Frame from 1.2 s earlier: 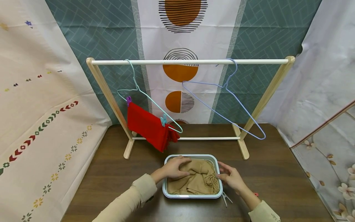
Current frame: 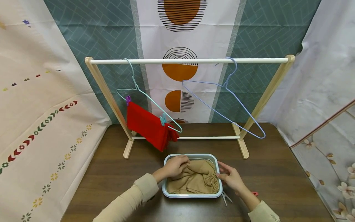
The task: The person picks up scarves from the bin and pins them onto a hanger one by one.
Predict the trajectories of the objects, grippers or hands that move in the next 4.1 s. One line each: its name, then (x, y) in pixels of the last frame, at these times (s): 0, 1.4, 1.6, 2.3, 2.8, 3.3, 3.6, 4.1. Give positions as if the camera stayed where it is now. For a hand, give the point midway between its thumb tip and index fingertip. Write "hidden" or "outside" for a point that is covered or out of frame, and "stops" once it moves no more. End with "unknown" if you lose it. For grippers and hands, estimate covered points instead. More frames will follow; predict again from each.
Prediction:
tan fringed scarf: (193, 177) (193, 173) (193, 172) (192, 162) (195, 159) (195, 161) stops
left hand: (187, 166) (188, 159) (188, 158) (186, 147) (187, 143) (187, 140) (189, 141) (190, 141)

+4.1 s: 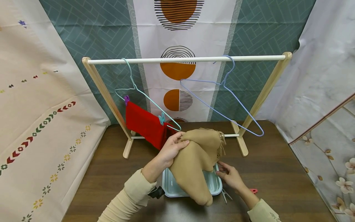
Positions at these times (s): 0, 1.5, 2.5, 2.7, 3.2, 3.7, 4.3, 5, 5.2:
tan fringed scarf: (195, 160) (195, 169) (195, 166) (193, 166) (187, 159) (181, 155) (182, 155) (183, 159) (183, 159)
left hand: (189, 140) (188, 158) (186, 156) (185, 148) (179, 134) (177, 128) (181, 129) (184, 132) (183, 125)
right hand: (216, 168) (216, 168) (215, 167) (216, 167) (216, 167) (224, 157) (244, 135) (257, 113) (255, 109)

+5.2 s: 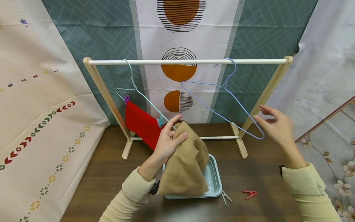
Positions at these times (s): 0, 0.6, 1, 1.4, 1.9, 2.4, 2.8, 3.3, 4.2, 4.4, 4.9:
tan fringed scarf: (184, 161) (186, 162) (185, 163) (186, 161) (188, 158) (197, 151) (202, 147) (205, 140) (208, 141) (208, 142) (206, 138)
blue-violet wire hanger: (222, 101) (222, 99) (222, 99) (224, 95) (225, 103) (219, 117) (218, 123) (214, 124) (210, 123) stops
left hand: (184, 127) (185, 128) (185, 129) (185, 127) (185, 123) (189, 115) (191, 114) (199, 110) (221, 131) (228, 140) (225, 143)
right hand: (256, 111) (240, 116) (239, 117) (244, 115) (250, 124) (248, 138) (247, 145) (245, 149) (241, 148) stops

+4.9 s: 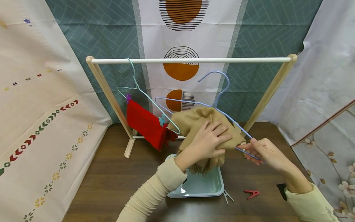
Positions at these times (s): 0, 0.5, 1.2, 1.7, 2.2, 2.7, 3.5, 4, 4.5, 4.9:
tan fringed scarf: (208, 137) (210, 144) (217, 141) (220, 138) (220, 140) (211, 136) (212, 146) stops
blue-violet wire hanger: (211, 121) (207, 124) (218, 118) (223, 117) (226, 116) (228, 119) (225, 121) (221, 119) (218, 117) (216, 120)
left hand: (227, 143) (219, 122) (216, 128) (190, 111) (190, 110) (188, 106) (199, 115) (216, 132) (215, 132) (217, 138)
right hand: (243, 144) (240, 148) (253, 145) (260, 144) (260, 143) (258, 146) (256, 153) (250, 157) (248, 159) (247, 160)

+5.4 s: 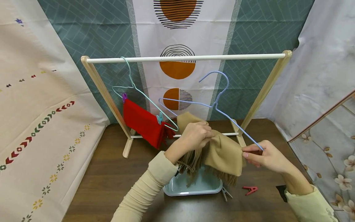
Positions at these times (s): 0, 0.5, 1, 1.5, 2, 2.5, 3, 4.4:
tan fringed scarf: (211, 146) (210, 140) (206, 137) (207, 141) (210, 130) (208, 140) (205, 151) (210, 139)
blue-violet wire hanger: (211, 119) (212, 118) (211, 123) (221, 117) (236, 107) (228, 118) (228, 120) (234, 114)
left hand: (209, 137) (208, 123) (202, 117) (199, 117) (174, 117) (181, 116) (183, 122) (181, 118)
right hand: (242, 156) (242, 158) (240, 157) (248, 151) (265, 142) (264, 148) (257, 151) (265, 146)

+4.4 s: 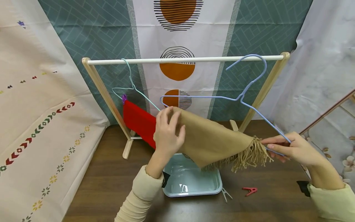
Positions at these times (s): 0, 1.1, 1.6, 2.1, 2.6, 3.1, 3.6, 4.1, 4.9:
tan fringed scarf: (210, 139) (199, 137) (198, 136) (198, 135) (198, 138) (198, 137) (198, 133) (197, 133) (201, 136)
blue-violet wire hanger: (233, 115) (224, 112) (219, 113) (215, 116) (215, 118) (218, 115) stops
left hand: (181, 119) (224, 137) (219, 124) (221, 114) (224, 132) (222, 139) (225, 143) (222, 149) (206, 148)
right hand: (264, 146) (257, 142) (251, 144) (251, 149) (254, 143) (256, 142) (252, 141) (251, 138) (255, 139)

